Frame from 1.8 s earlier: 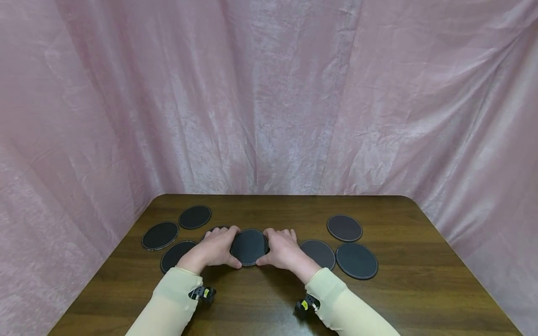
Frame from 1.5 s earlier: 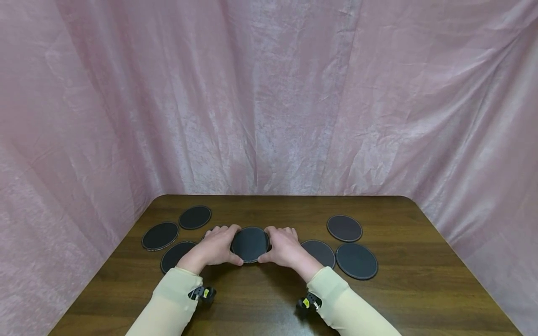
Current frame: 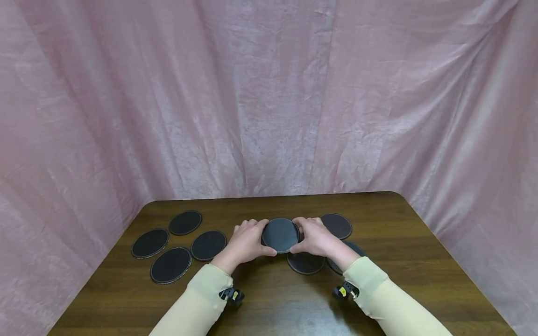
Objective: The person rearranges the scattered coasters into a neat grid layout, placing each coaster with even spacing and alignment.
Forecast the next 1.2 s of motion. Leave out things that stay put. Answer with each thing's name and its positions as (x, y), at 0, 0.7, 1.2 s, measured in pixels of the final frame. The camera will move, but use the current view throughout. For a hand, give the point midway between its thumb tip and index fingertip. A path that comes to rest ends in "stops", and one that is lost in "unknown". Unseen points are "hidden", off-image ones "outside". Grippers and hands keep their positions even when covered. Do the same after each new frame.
dark round coaster: (281, 235) (294, 228) (301, 222)
left hand: (271, 237) (284, 229) (291, 223)
right hand: (289, 236) (302, 228) (308, 223)

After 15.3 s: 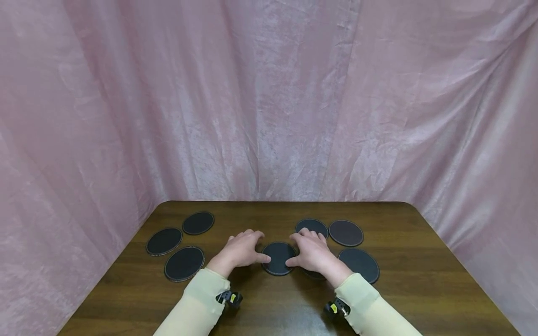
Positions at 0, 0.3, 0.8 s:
left hand: (264, 247) (259, 237) (236, 227)
right hand: (285, 249) (280, 243) (264, 228)

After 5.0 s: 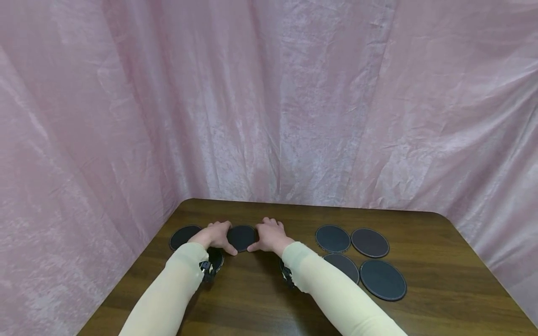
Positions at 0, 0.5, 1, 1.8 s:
dark round coaster: (242, 238) (244, 239) (244, 238) (258, 232)
left hand: (232, 239) (234, 242) (234, 241) (249, 235)
right hand: (250, 239) (251, 243) (253, 242) (267, 233)

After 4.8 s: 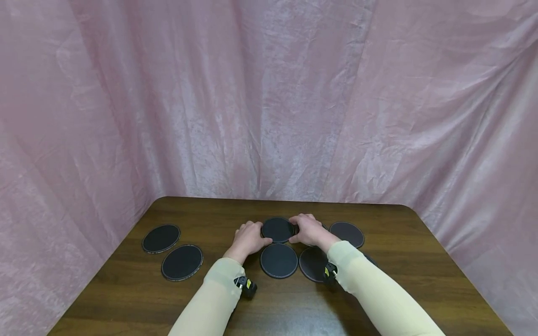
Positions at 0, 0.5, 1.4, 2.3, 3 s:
left hand: (265, 232) (265, 232) (266, 230) (249, 227) (228, 228)
right hand: (287, 230) (289, 231) (288, 232) (270, 228) (255, 231)

